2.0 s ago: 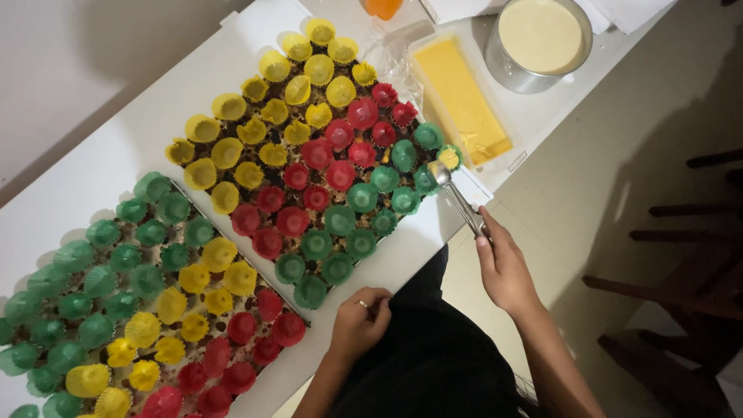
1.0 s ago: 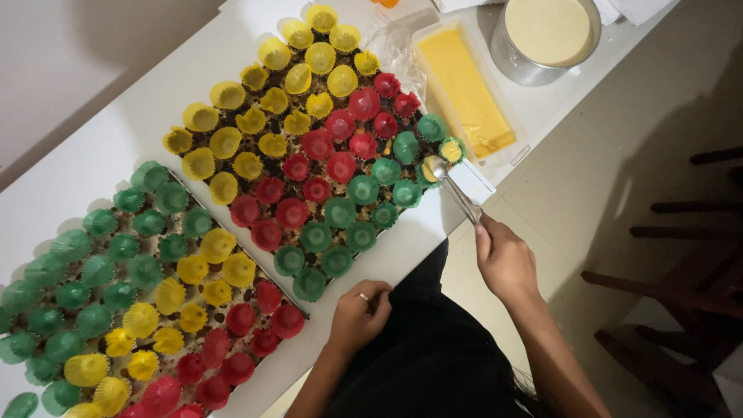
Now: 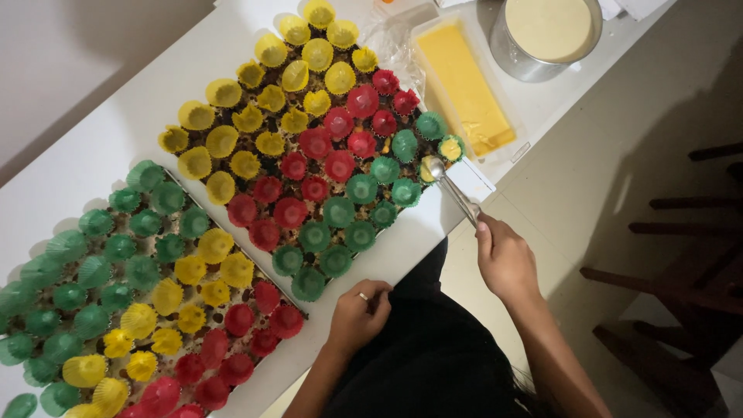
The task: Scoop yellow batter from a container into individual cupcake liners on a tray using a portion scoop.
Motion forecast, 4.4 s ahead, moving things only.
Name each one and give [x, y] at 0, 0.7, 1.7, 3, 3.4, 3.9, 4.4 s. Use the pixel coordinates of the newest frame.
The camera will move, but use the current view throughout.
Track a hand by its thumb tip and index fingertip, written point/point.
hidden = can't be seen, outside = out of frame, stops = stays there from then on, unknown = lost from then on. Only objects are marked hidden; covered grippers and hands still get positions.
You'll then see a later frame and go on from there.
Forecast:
left hand: [386, 294]/[387, 288] [386, 294]/[387, 289] [415, 184]/[414, 187] [411, 179]/[412, 180] [410, 178]/[411, 179] [419, 173]/[421, 168] [423, 183]/[417, 161]

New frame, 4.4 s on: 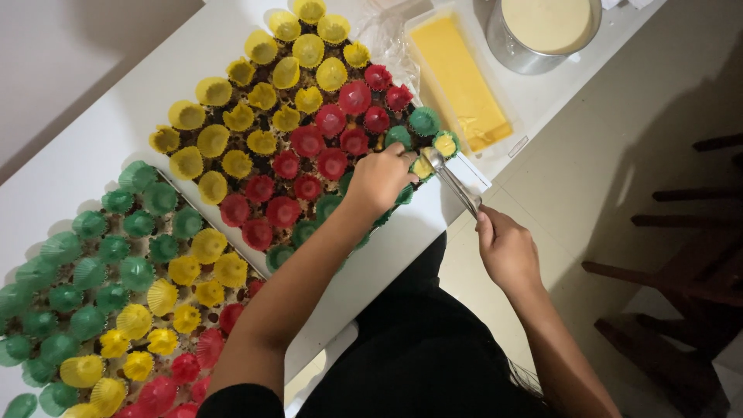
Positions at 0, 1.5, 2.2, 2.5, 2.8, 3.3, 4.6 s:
metal portion scoop: [456, 186] [493, 173] [508, 189] [516, 186] [516, 185] [502, 143] [509, 158]
left hand: [417, 179]/[412, 157] [385, 207]/[385, 195] [391, 203]/[396, 195] [394, 209]/[386, 205] [405, 224]/[391, 201] [406, 221]/[395, 204] [357, 253]/[356, 241]
right hand: [480, 215]/[478, 209] [510, 199]/[490, 218] [528, 212]/[501, 219] [535, 211]/[508, 208] [537, 208]/[509, 206] [514, 162]/[523, 158] [524, 167]/[499, 178]

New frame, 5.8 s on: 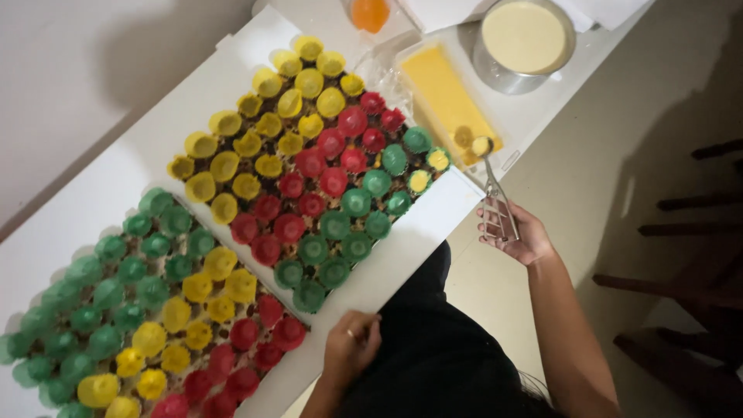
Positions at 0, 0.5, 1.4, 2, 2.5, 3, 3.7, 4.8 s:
metal portion scoop: [493, 189] [503, 194] [434, 222] [436, 224] [434, 226] [439, 222] [434, 227] [432, 228]
right hand: [508, 202]/[485, 205] [515, 208]/[486, 202] [460, 250]/[460, 254] [460, 252]/[460, 247] [458, 253]/[458, 247] [465, 250]/[463, 246] [457, 252]/[459, 246] [458, 250]/[460, 247]

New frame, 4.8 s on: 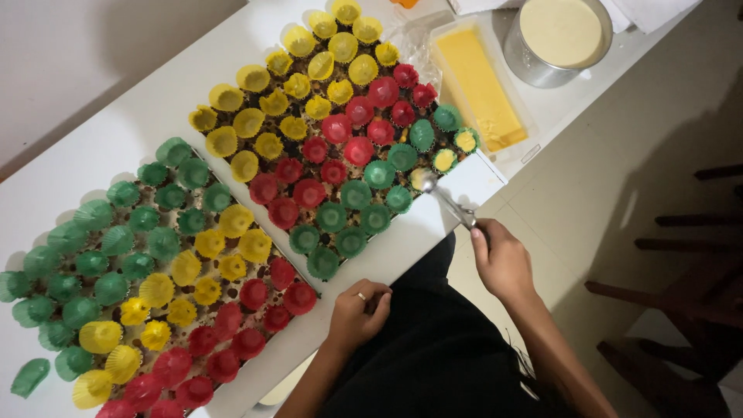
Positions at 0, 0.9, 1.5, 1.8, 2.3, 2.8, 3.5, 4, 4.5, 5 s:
metal portion scoop: [454, 207] [455, 204] [459, 203] [471, 201] [532, 171] [512, 137] [512, 155] [525, 163] [507, 177] [508, 181]
right hand: [479, 230]/[479, 228] [479, 230]/[478, 229] [480, 226]/[480, 222] [496, 218]/[481, 230] [549, 184]/[508, 186] [525, 150]/[530, 148] [535, 157]/[516, 168] [540, 182]/[519, 183] [525, 193]/[500, 196] [522, 200]/[495, 202]

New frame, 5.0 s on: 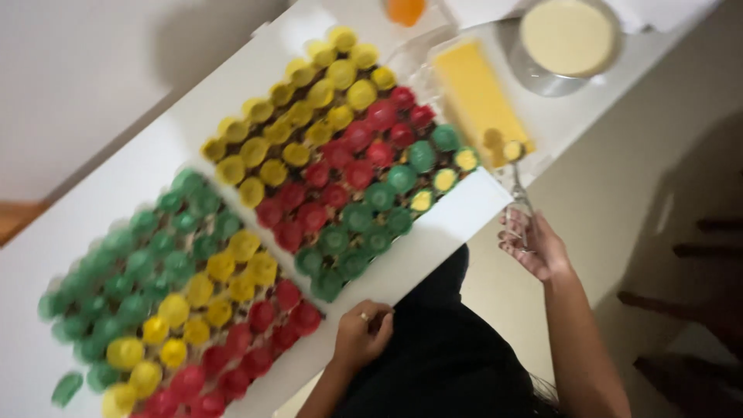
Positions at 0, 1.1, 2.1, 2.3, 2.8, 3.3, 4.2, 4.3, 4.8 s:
metal portion scoop: [519, 195] [461, 236] [439, 242] [440, 248] [433, 249] [427, 253] [434, 238] [430, 243] [430, 249]
left hand: [387, 314]/[386, 312] [388, 229]/[387, 227] [326, 275]/[323, 270] [328, 296]/[326, 293] [339, 343]/[337, 339] [337, 353]/[334, 351] [360, 374]/[358, 372] [361, 371]/[358, 369] [357, 359]/[358, 359]
right hand: [535, 215]/[506, 217] [481, 258]/[452, 254] [465, 270]/[468, 266] [465, 273]/[469, 271] [449, 277]/[456, 275] [446, 280]/[454, 277] [452, 270]/[459, 271] stops

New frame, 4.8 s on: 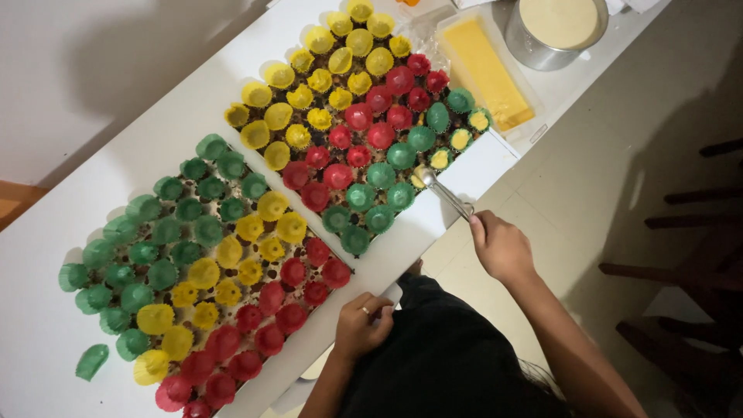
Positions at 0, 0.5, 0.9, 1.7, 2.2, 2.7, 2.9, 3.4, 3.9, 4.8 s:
metal portion scoop: [453, 200] [481, 188] [541, 118] [533, 130] [533, 138] [524, 147] [520, 150] [525, 150] stops
left hand: [389, 307]/[391, 307] [388, 304]/[389, 303] [383, 300]/[384, 299] [374, 298]/[376, 296] stops
right hand: [474, 219]/[478, 223] [504, 199]/[484, 214] [559, 133]/[549, 138] [542, 122]/[540, 144] [551, 149]/[531, 162] [543, 155]/[530, 167] [543, 156]/[523, 165] [544, 158]/[520, 165] [543, 161]/[522, 171] [540, 165]/[524, 175]

